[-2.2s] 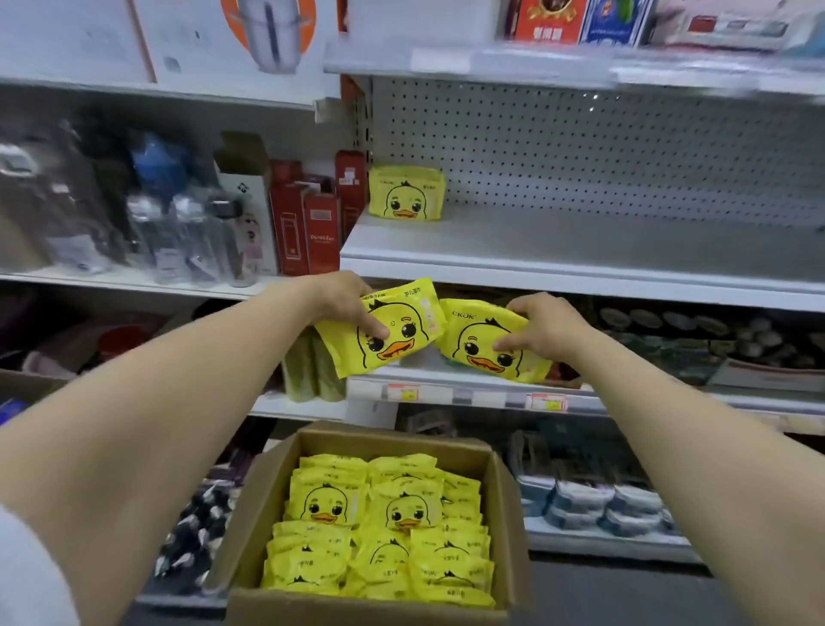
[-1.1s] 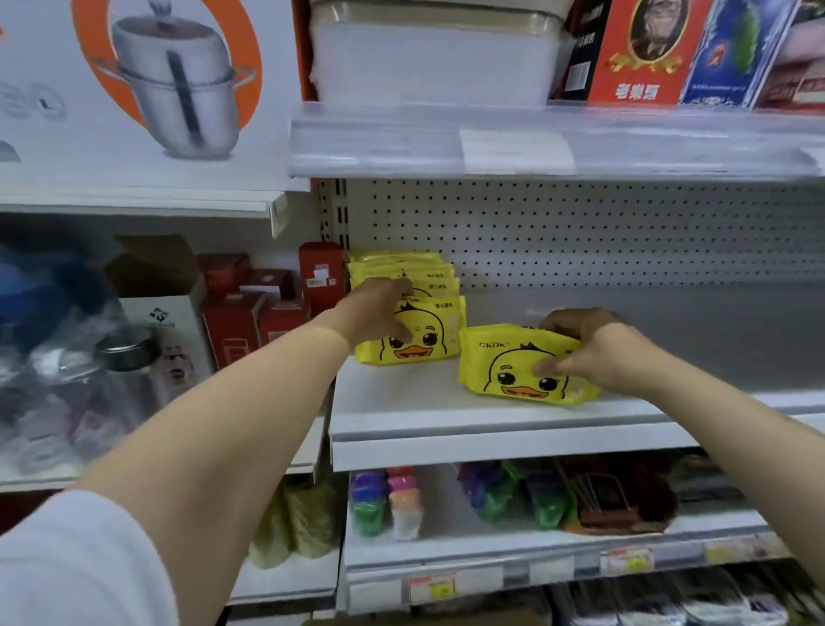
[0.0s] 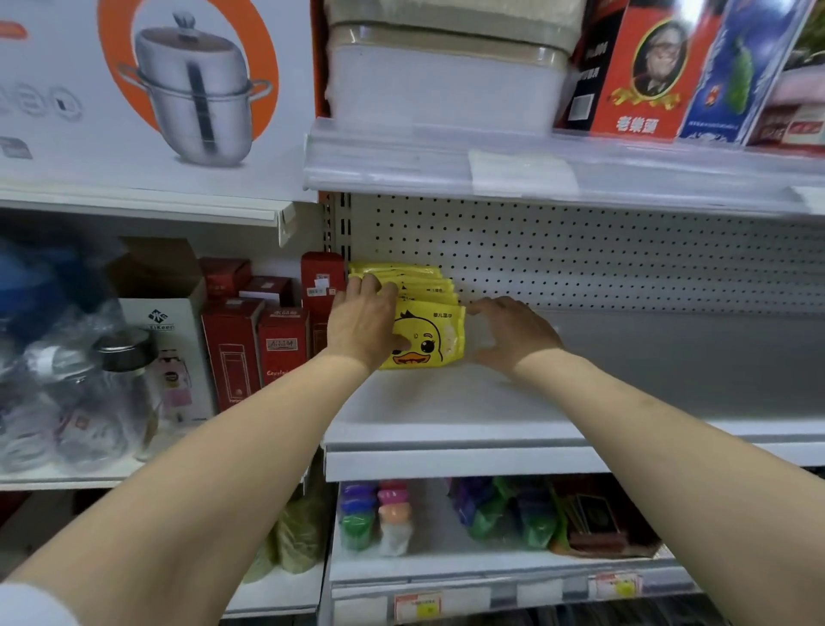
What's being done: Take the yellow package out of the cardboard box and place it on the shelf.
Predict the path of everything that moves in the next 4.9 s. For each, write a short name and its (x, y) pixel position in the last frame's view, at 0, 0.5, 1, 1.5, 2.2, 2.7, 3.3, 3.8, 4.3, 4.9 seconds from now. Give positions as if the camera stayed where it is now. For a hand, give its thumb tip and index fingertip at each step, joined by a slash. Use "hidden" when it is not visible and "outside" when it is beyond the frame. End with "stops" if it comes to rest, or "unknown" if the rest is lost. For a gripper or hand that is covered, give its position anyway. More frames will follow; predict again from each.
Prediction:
yellow duck package: outside outside outside outside outside outside outside (544, 420) (531, 337) (483, 293)
yellow duck package: outside outside outside outside outside outside outside (687, 404) (641, 353) (584, 322)
left hand: (410, 343)/(390, 293) (429, 461)/(410, 378) outside outside outside outside outside (544, 440)/(503, 392) (519, 347)/(511, 314) (469, 296)/(468, 262)
right hand: (466, 353)/(467, 306) (508, 470)/(492, 392) outside outside outside outside outside/(657, 611) (687, 411)/(696, 399) (642, 360)/(649, 348) (584, 329)/(580, 316)

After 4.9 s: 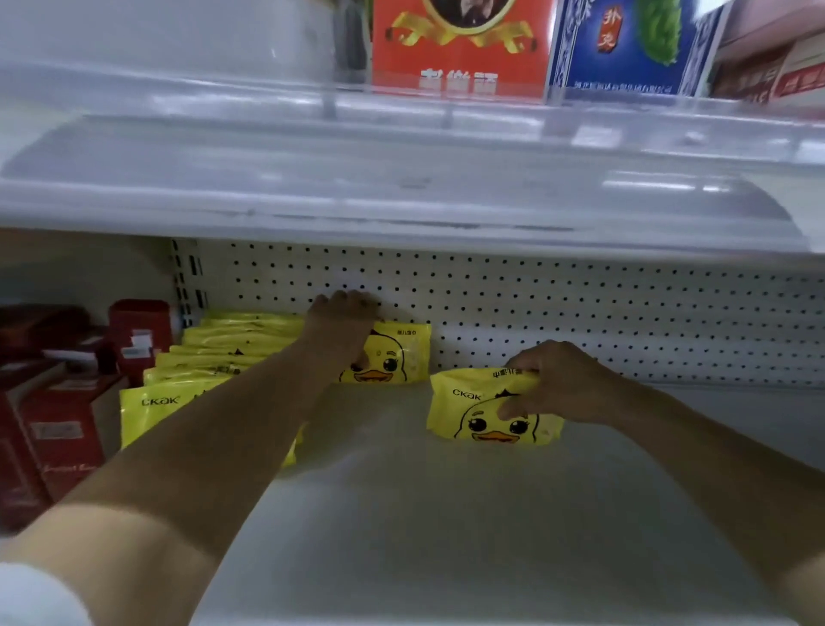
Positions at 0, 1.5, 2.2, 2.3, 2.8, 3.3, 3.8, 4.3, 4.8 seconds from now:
yellow duck package: (496, 408) (381, 358) (392, 347) stops
left hand: (367, 356)/(371, 310) (311, 393)/(300, 307) outside outside outside outside outside outside outside
right hand: (497, 418)/(497, 397) (390, 405)/(383, 328) outside outside outside outside outside outside outside

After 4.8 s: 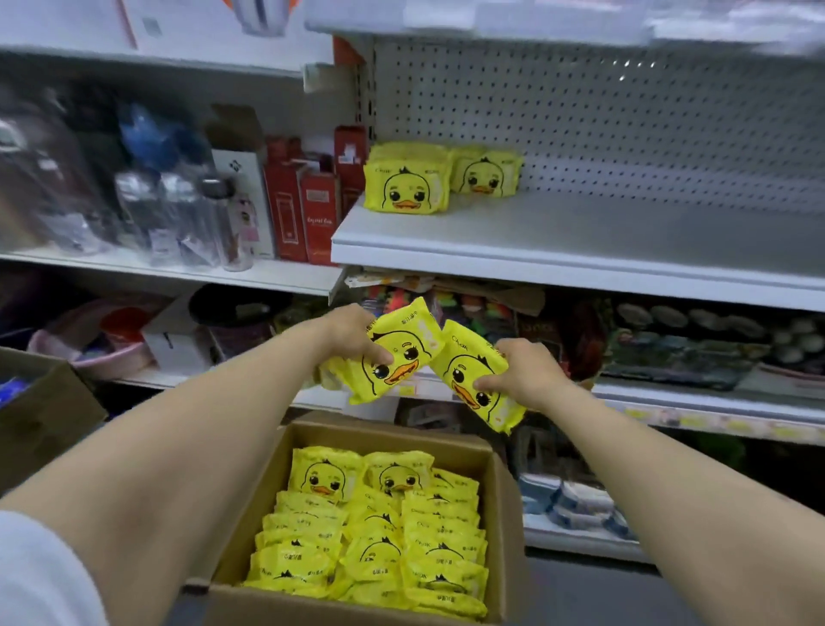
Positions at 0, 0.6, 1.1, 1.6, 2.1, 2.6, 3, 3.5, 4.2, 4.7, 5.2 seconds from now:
yellow duck package: (387, 352) (459, 224) (500, 199) (494, 178) (469, 179) hidden hidden hidden hidden hidden hidden
yellow duck package: (476, 376) (573, 232) (590, 213) (569, 211) (512, 193) (483, 189) (486, 181) stops
yellow duck package: (325, 475) (325, 475) (325, 475) (325, 475) (325, 475) (325, 475) (325, 475) (325, 475) (325, 475) (336, 477) (344, 470)
yellow duck package: (400, 475) (400, 475) (400, 475) (400, 475) (400, 475) (400, 475) (400, 475) (400, 475) (400, 475) (385, 473) (403, 492)
left hand: (391, 364)/(379, 350) (464, 235)/(441, 196) (496, 210)/(493, 187) (485, 189)/(487, 159) (520, 174)/(508, 159) (479, 180)/(474, 142) (460, 188)/(466, 149) (388, 319)/(390, 276) (340, 470)/(337, 440) (330, 472)/(324, 445) (332, 468)/(319, 467)
right hand: (470, 387)/(492, 372) (572, 238)/(591, 224) (593, 210)/(599, 191) (573, 205)/(577, 192) (515, 190)/(517, 174) (503, 182)/(506, 147) (506, 191)/(503, 150) (440, 312)/(433, 274) (403, 463)/(397, 437) (412, 481)/(409, 467) (417, 483)/(414, 464)

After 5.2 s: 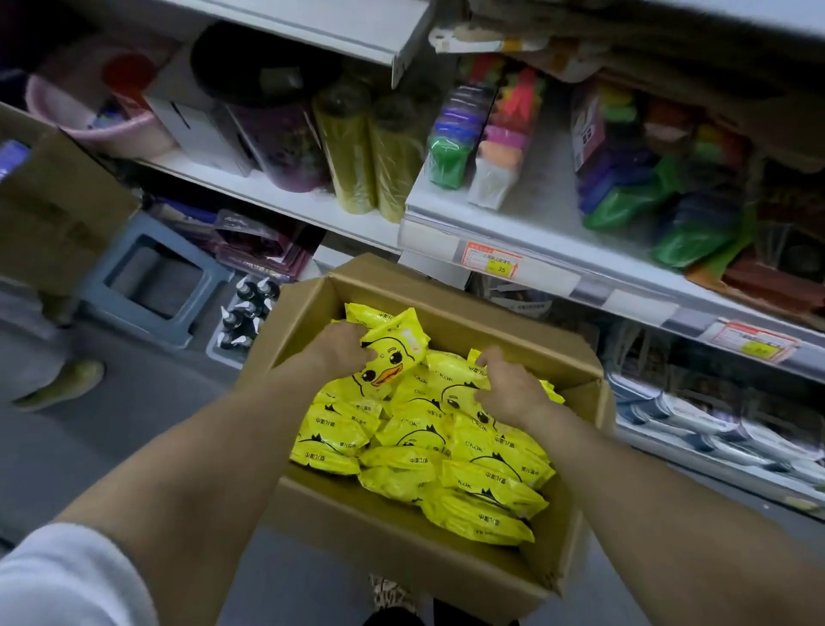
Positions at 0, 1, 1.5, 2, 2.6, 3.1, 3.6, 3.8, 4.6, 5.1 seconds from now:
yellow duck package: (391, 351) outside outside outside hidden hidden hidden hidden hidden hidden
yellow duck package: (462, 391) outside outside outside outside outside outside stops
yellow duck package: hidden hidden hidden hidden hidden hidden hidden hidden (404, 490) (421, 457)
yellow duck package: hidden hidden hidden hidden hidden hidden hidden hidden (495, 524) (485, 481)
left hand: (374, 349)/(360, 340) outside outside outside outside outside outside outside (376, 373)/(380, 307) (432, 471)/(429, 435)
right hand: (482, 394)/(484, 365) outside outside outside outside outside outside outside (472, 398)/(477, 339) (486, 484)/(494, 456)

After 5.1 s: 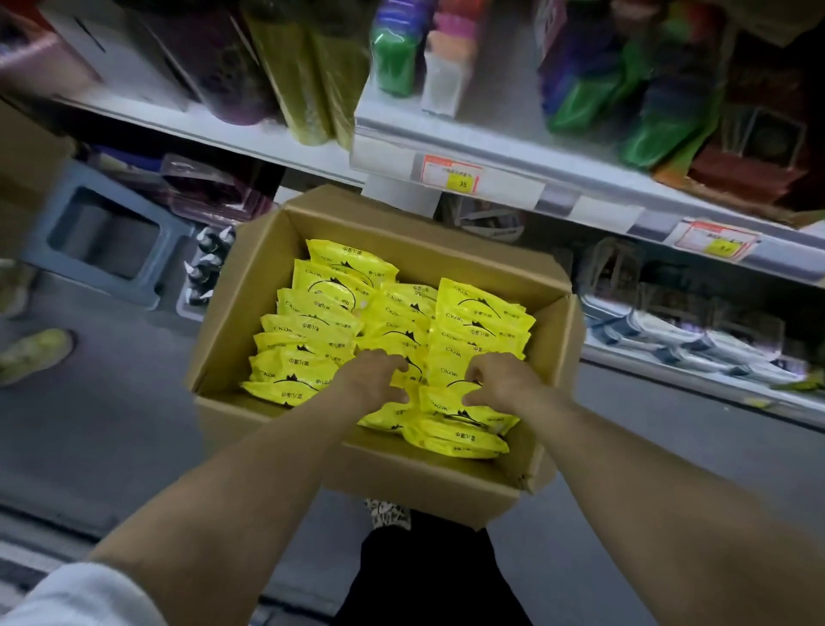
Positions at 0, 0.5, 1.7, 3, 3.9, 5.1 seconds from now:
yellow duck package: (458, 400) (453, 400) (491, 403) hidden hidden outside
left hand: (407, 397)/(404, 365) (390, 386)/(390, 383) (401, 368)/(372, 326) unknown
right hand: (460, 404)/(468, 379) (462, 408)/(472, 397) (468, 382)/(505, 350) unknown

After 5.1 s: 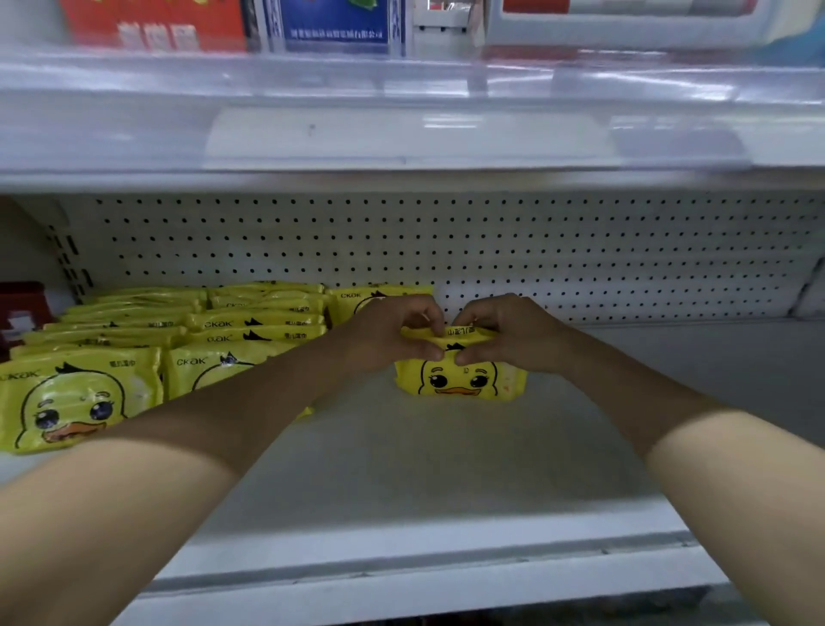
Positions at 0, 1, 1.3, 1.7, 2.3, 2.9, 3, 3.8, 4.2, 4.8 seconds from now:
yellow duck package: (460, 365) (404, 342) (381, 329) stops
left hand: (444, 358)/(439, 336) (378, 360)/(364, 297) (358, 343)/(339, 272) (368, 334)/(340, 270) (52, 593)/(75, 452) outside outside outside outside outside
right hand: (453, 364)/(452, 335) (421, 353)/(430, 309) (397, 335)/(407, 284) (398, 341)/(420, 281) (188, 570)/(207, 435) outside outside outside outside outside

